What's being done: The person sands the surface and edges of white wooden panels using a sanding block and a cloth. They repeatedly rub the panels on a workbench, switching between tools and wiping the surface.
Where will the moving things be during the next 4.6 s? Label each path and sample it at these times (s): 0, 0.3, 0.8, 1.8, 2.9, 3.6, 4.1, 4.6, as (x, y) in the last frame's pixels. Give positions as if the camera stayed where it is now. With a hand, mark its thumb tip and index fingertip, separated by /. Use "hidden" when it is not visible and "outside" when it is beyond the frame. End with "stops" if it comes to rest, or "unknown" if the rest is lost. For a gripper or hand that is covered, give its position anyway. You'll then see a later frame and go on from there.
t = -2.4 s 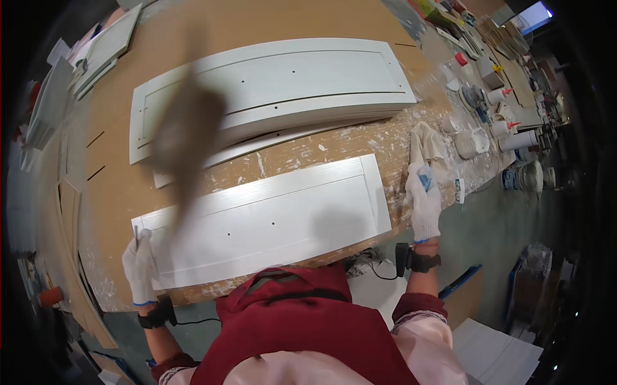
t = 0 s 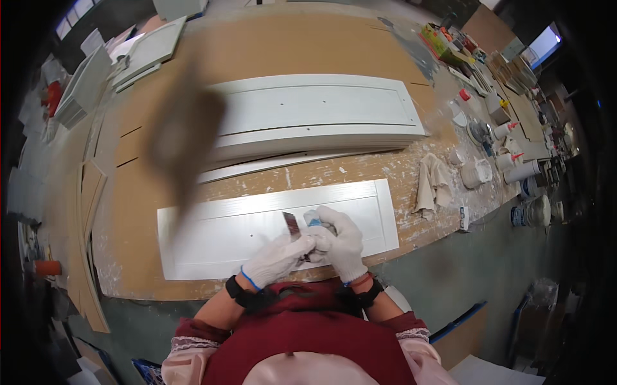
white wooden panel: (275, 231) (275, 231) (275, 231) (295, 233) stops
small blue applicator tool: (313, 220) (298, 220) (297, 209) (262, 194) (263, 194) (262, 193) (262, 191) hidden
flat metal scraper blade: (293, 228) (288, 227) (376, 219) (372, 193) (375, 197) (372, 199) (376, 214) (382, 234)
left hand: (312, 242)/(319, 252) (310, 237)/(318, 241) (320, 242)/(311, 230) (275, 218)/(270, 200) stops
right hand: (314, 227)/(312, 216) (328, 218)/(327, 206) (376, 220)/(367, 213) (382, 197)/(376, 190) (385, 203)/(376, 196) (383, 205)/(374, 199) (388, 223)/(379, 217) (392, 244)/(382, 237)

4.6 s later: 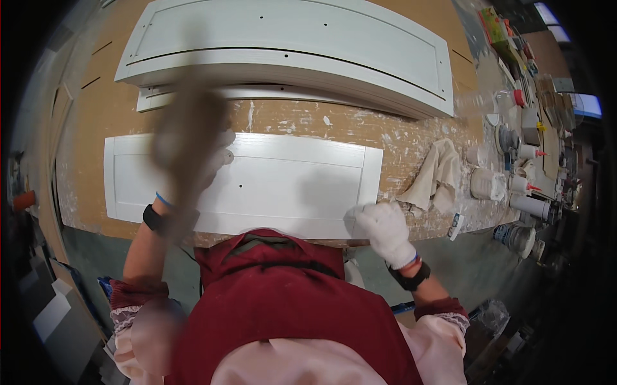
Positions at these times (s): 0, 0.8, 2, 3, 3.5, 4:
flat metal scraper blade: (357, 212) (362, 200) (362, 228) (362, 226) (363, 227) (366, 219)
right hand: (364, 227)/(356, 215) (371, 216)/(367, 207) (370, 236)/(362, 227) stops

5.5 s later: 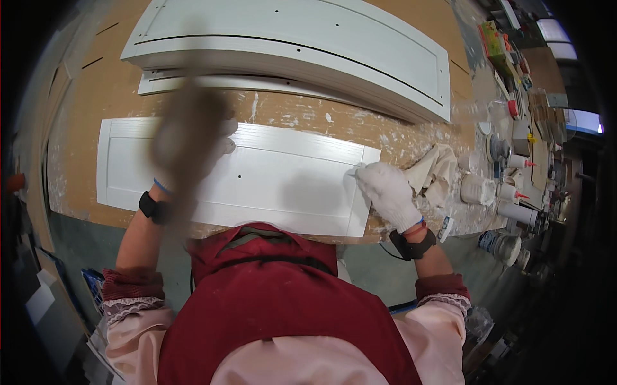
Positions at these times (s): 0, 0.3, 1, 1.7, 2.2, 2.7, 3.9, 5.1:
white wooden panel: (244, 177) (244, 177) (244, 177) (244, 177) (197, 163) (176, 153) (209, 169) (232, 161)
small blue applicator tool: hidden hidden hidden (229, 100) (98, 166) (105, 182) hidden (80, 167)
flat metal scraper blade: (354, 172) (344, 165) (363, 152) (386, 139) (277, 116) (116, 137) (228, 195) (380, 236)
left hand: (229, 145)/(229, 124) (230, 147)/(231, 125) (231, 141)/(230, 119) (239, 142)/(241, 124) (118, 187)/(111, 168) (123, 204)/(109, 178) (124, 177)/(113, 147) (107, 169)/(96, 156)
right hand: (360, 182)/(361, 178) (355, 173)/(354, 168) (361, 157)/(364, 160) (378, 150)/(385, 153) (276, 125)/(288, 127) (126, 141)/(128, 139) (227, 203)/(234, 192) (384, 234)/(386, 233)

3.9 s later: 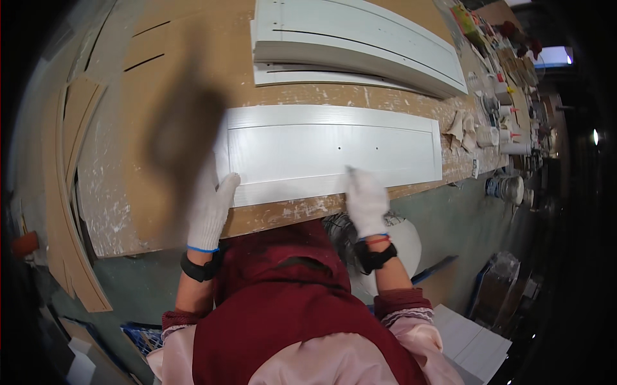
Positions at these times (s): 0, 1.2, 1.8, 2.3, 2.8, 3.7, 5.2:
white wooden panel: (339, 150) (312, 151) (362, 154) stops
small blue applicator tool: hidden (154, 182) (304, 126) (416, 164) (486, 142) (472, 118) (479, 167)
flat metal scraper blade: (350, 172) (439, 185) (439, 143) (446, 151) stops
left hand: (236, 178)/(211, 148) (192, 180)/(171, 168) (325, 154)/(313, 139) (426, 195)/(421, 189) (402, 133)/(400, 110) (392, 141)/(392, 115) (397, 134)/(395, 114)
right hand: (350, 179)/(352, 170) (441, 183)/(441, 182) (439, 148)/(442, 143) (420, 170)/(411, 158) (488, 143)/(488, 141) (472, 121)/(473, 120) (479, 166)/(481, 164)

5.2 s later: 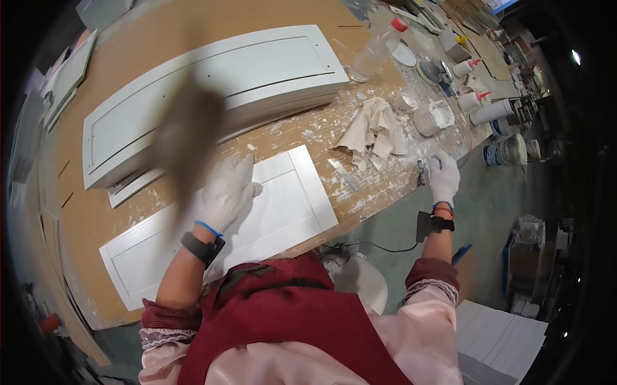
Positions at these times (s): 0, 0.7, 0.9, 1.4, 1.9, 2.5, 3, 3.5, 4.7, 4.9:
small blue applicator tool: (434, 161) (354, 227) (355, 224) (358, 226) (337, 223) (328, 210) (326, 205) (329, 211) (335, 221) (336, 227)
right hand: (433, 160)/(437, 155) (352, 230)/(358, 216) (353, 228)/(358, 213) (355, 229)/(362, 216) (332, 227)/(337, 210) (324, 215)/(329, 198) (321, 211)/(326, 195) (324, 214)/(327, 200) (330, 227)/(334, 212) (332, 232)/(335, 216)

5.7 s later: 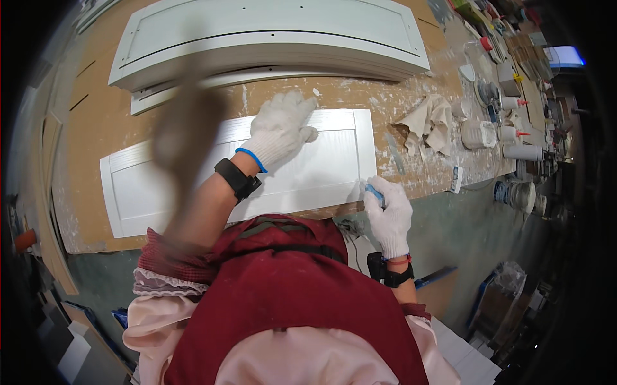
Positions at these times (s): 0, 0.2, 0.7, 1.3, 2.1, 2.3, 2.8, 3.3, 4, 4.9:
small blue applicator tool: (373, 192) (371, 181) (371, 165) (371, 145) (373, 127) (371, 126) (370, 125) (368, 118) (366, 107) (397, 143)
left hand: (313, 131)/(310, 103) (313, 133)/(310, 104) (313, 132)/(311, 102) (313, 133)/(311, 104) (314, 134)/(312, 102) (314, 134)/(311, 102) (314, 133)/(311, 102) (314, 134)/(311, 104) (314, 133)/(312, 103) (226, 144)/(217, 113)
right hand: (367, 192)/(374, 177) (366, 182)/(373, 171) (365, 163)/(370, 155) (365, 145)/(370, 135) (366, 126)/(373, 118) (365, 125)/(373, 117) (365, 124)/(371, 115) (362, 118)/(368, 112) (363, 105)/(368, 101) (393, 144)/(398, 132)

